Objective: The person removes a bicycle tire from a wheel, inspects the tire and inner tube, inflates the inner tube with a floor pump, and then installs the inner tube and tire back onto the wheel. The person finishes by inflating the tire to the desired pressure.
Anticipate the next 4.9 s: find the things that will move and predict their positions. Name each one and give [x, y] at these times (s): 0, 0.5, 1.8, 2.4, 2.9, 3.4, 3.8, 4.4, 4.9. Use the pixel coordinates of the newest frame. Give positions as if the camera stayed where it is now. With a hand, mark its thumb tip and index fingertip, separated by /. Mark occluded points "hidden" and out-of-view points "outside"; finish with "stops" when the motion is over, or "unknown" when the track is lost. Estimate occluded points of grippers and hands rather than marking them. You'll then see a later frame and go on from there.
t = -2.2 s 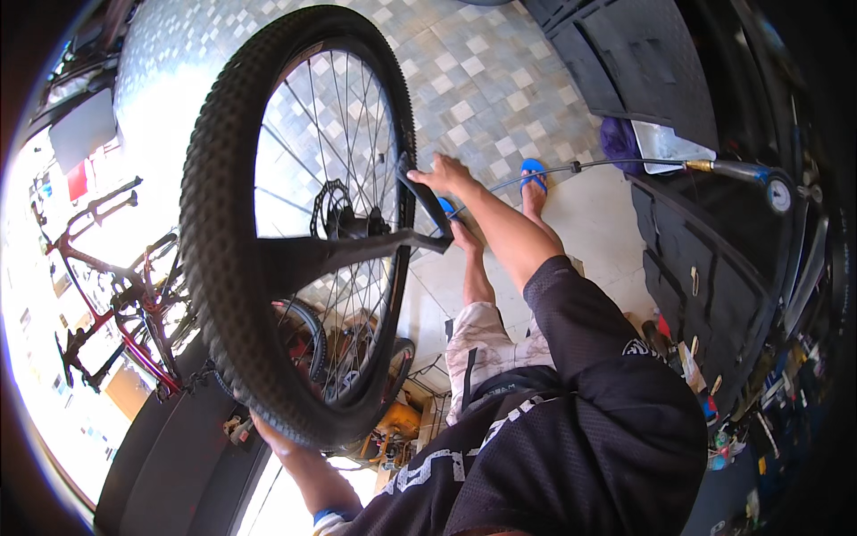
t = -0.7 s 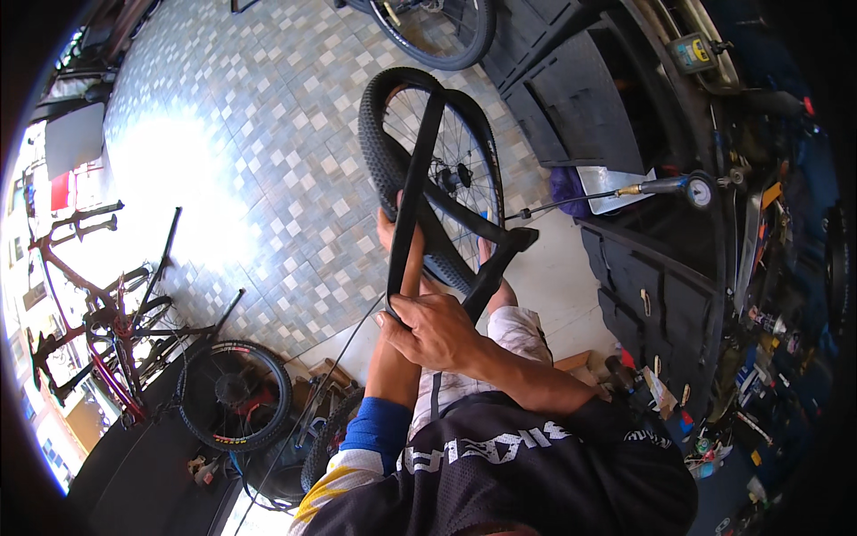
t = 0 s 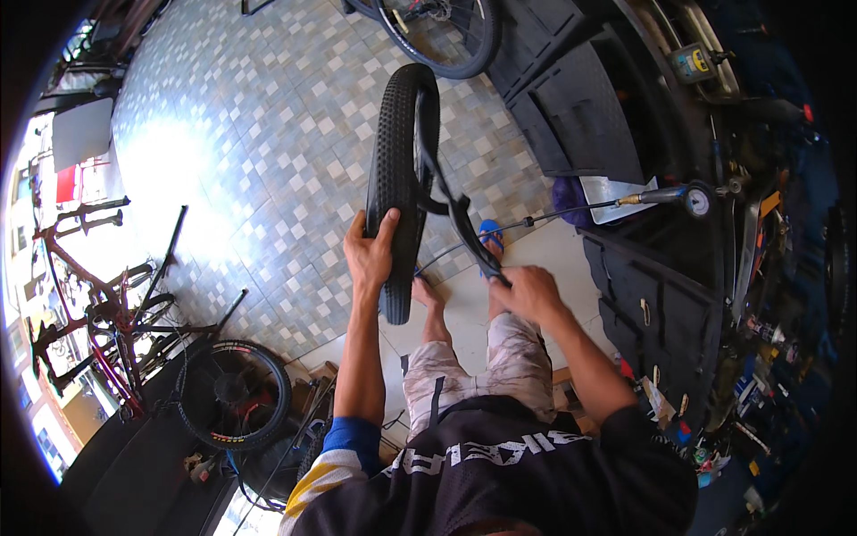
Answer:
bicycle wheel with knobby black tire: [403, 192] [363, 247] [391, 247] [383, 250] [383, 252] [379, 252] [376, 250] [370, 236] [363, 222]
black rubber inner tube: [455, 214] [401, 200] [419, 256] [440, 246] [445, 257] [463, 237] [453, 230] [450, 233] [429, 225]
left hand: [393, 210]/[381, 230] [356, 350]/[338, 348] [362, 249]/[386, 251] [383, 261]/[387, 261] [378, 269]/[382, 266] [341, 277]/[356, 271] [329, 274]/[346, 266] [322, 223]/[340, 220] [426, 284]/[387, 276]
right hand: [492, 283]/[505, 288] [389, 122]/[388, 127] [397, 246]/[393, 235] [417, 246]/[414, 245] [434, 247]/[435, 250] [491, 221]/[484, 211] [475, 212]/[463, 204] [423, 288]/[410, 275] [390, 250]/[388, 240]

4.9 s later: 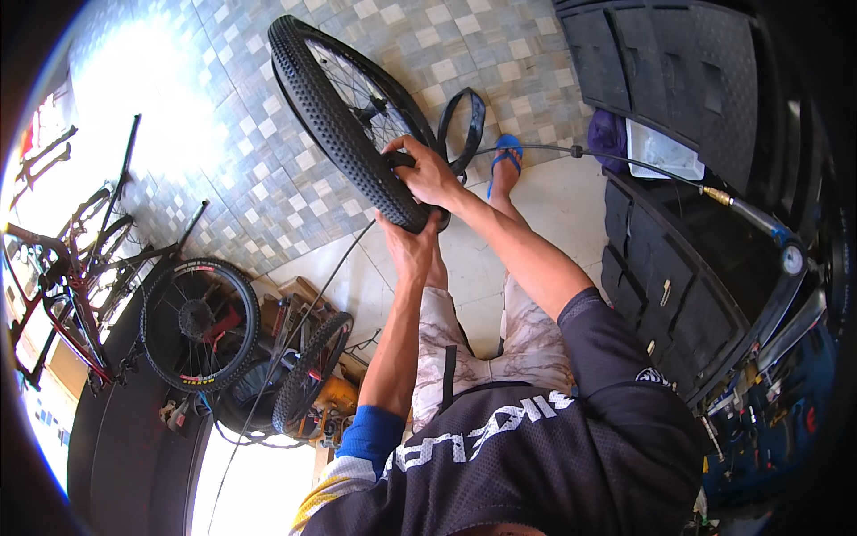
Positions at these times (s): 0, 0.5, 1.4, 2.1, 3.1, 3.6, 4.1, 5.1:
bicycle wheel with knobby black tire: [359, 123] [399, 150] [417, 141] [422, 149] [439, 148] [430, 140] [445, 141] [449, 148]
black rubber inner tube: [458, 141] [459, 148] [485, 98] [495, 111] [473, 102] outside [558, 46] [568, 59]
left hand: [439, 218]/[385, 200] [375, 195]/[338, 171] [394, 194]/[359, 165] [402, 146]/[383, 159] [402, 134]/[411, 143] [387, 118]/[392, 130] [410, 116]/[401, 128] [422, 127]/[447, 126]
right hand: [396, 169]/[393, 153] [418, 233]/[398, 147] [426, 161]/[431, 112] [416, 165]/[431, 136] [445, 105]/[444, 102] outside [595, 140]/[627, 111] [477, 151]/[446, 170]

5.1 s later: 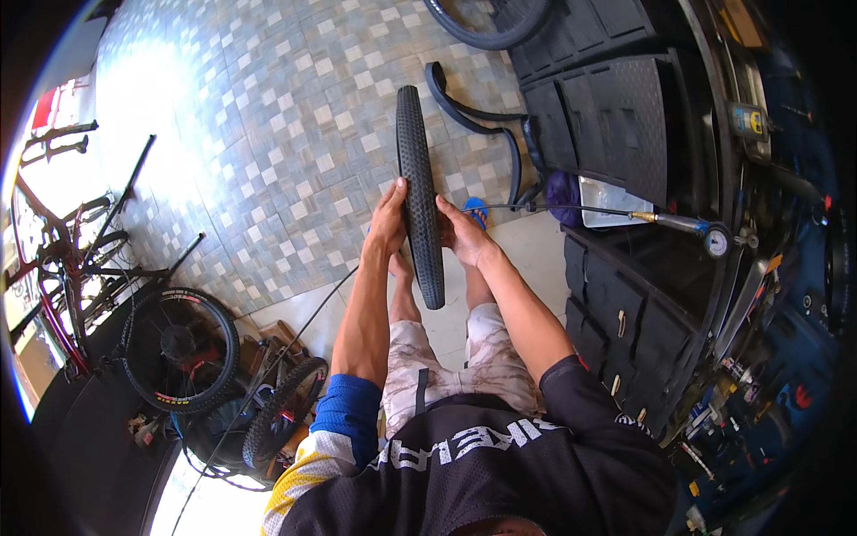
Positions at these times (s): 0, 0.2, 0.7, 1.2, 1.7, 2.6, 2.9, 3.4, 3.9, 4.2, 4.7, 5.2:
bicycle wheel with knobby black tire: [420, 196] [420, 202] [421, 198] [417, 188] [413, 181] [431, 143] [424, 158] [427, 171] [420, 168] [415, 164] [427, 166] [437, 167]
left hand: [401, 179]/[420, 181] [411, 203]/[422, 199] [412, 247]/[412, 227] [404, 223]/[411, 206] [383, 154]/[410, 155] [408, 269]/[418, 234] [395, 226]/[411, 204] [412, 195]/[422, 174] [405, 154]/[415, 147] [380, 125]/[405, 127] [389, 268]/[423, 242] [418, 220]/[433, 201]
right hand: [441, 197]/[418, 213] [451, 184]/[417, 199] [451, 150]/[424, 162] [451, 169]/[414, 171] [462, 262]/[419, 251] [474, 53]/[433, 54] [461, 132]/[425, 126] [466, 187]/[423, 177] [449, 293]/[418, 264] [435, 271]/[414, 231] [456, 96]/[428, 84] [479, 169]/[440, 153]

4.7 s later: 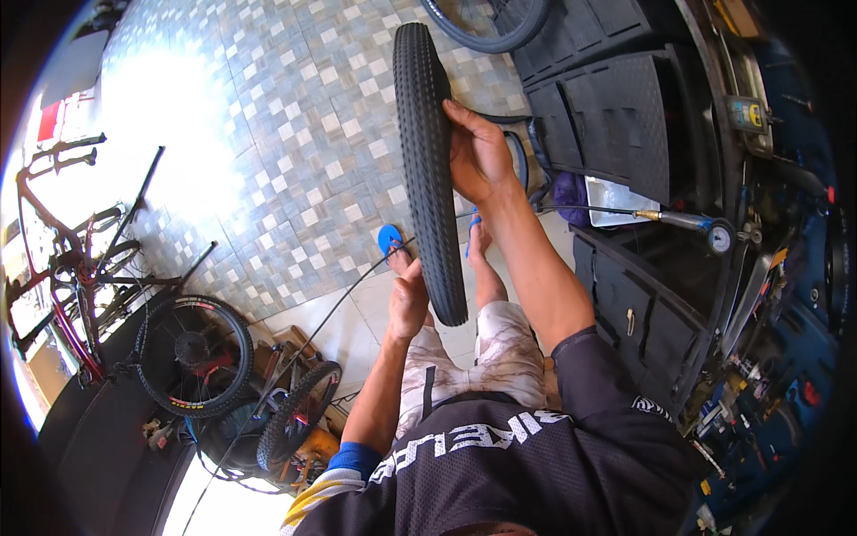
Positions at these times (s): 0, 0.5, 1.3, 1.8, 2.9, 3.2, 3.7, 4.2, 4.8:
bicycle wheel with knobby black tire: [430, 174] [437, 174] [425, 189] [436, 196] [420, 195] [420, 191] [424, 194] [453, 179] [526, 96]
left hand: [397, 274]/[429, 247] [421, 228]/[436, 208] [376, 121]/[430, 134] [397, 274]/[428, 262] [415, 198]/[426, 185] [400, 216]/[416, 191] [416, 209]/[429, 191] [470, 172]/[473, 160] [560, 87]/[547, 80]
right hand: [454, 105]/[426, 95] [479, 176]/[441, 161] [453, 316]/[428, 259] [463, 163]/[442, 140] [475, 176]/[438, 184] [444, 203]/[424, 184] [449, 232]/[444, 224] [560, 249]/[577, 224] [554, 333]/[562, 318]

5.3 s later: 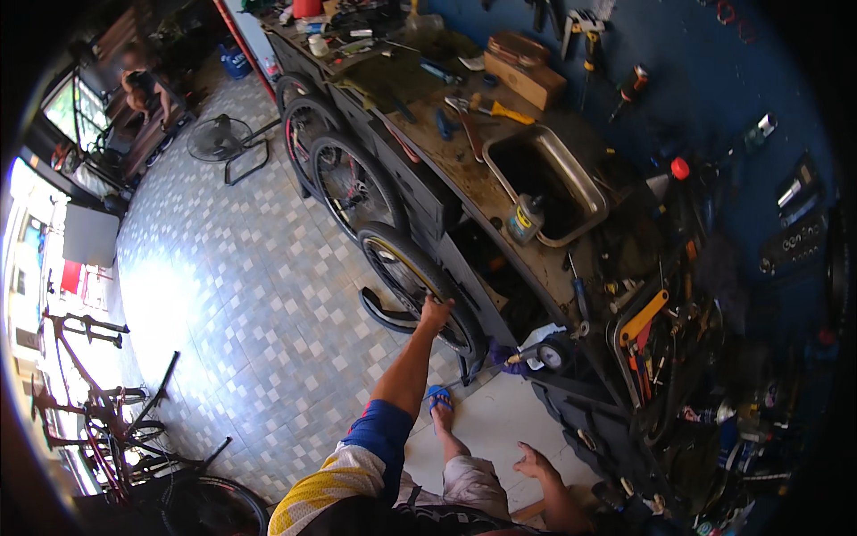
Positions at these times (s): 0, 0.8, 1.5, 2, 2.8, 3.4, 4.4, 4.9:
left hand: [450, 296]/[431, 289] [387, 404]/[409, 410] [245, 519]/[303, 496] [420, 446]/[404, 420] [488, 466]/[482, 451] [511, 464]/[506, 452] [502, 478]/[490, 459] [360, 502]/[345, 491]
right hand: [511, 462]/[515, 444] [421, 408]/[414, 395] [363, 447]/[399, 412] [490, 521]/[429, 501] [552, 499]/[542, 479] [597, 496]/[601, 475] [556, 501]/[566, 477] [441, 489]/[438, 461]

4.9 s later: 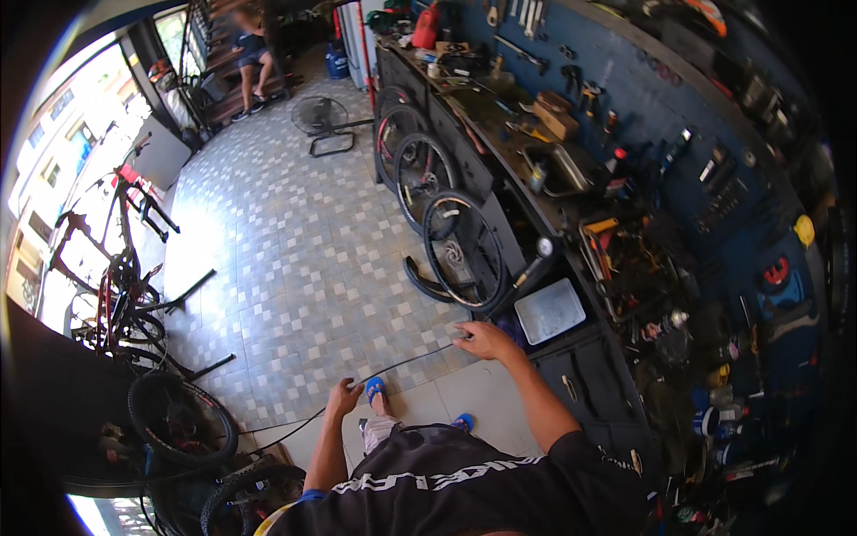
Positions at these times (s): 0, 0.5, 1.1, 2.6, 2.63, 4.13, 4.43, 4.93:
left hand: [365, 384]/[352, 378] [288, 360]/[285, 361] [281, 308]/[284, 313] [282, 130]/[281, 134] [283, 124]/[281, 128] [283, 44]/[287, 43] [317, 6]/[320, 6] outside
right hand: [454, 344]/[455, 326] [337, 296]/[341, 280] [335, 258]/[342, 249] [335, 125]/[343, 125] [335, 123]/[344, 123] [305, 67]/[312, 66] [316, 59]/[323, 60] [322, 59]/[327, 62]

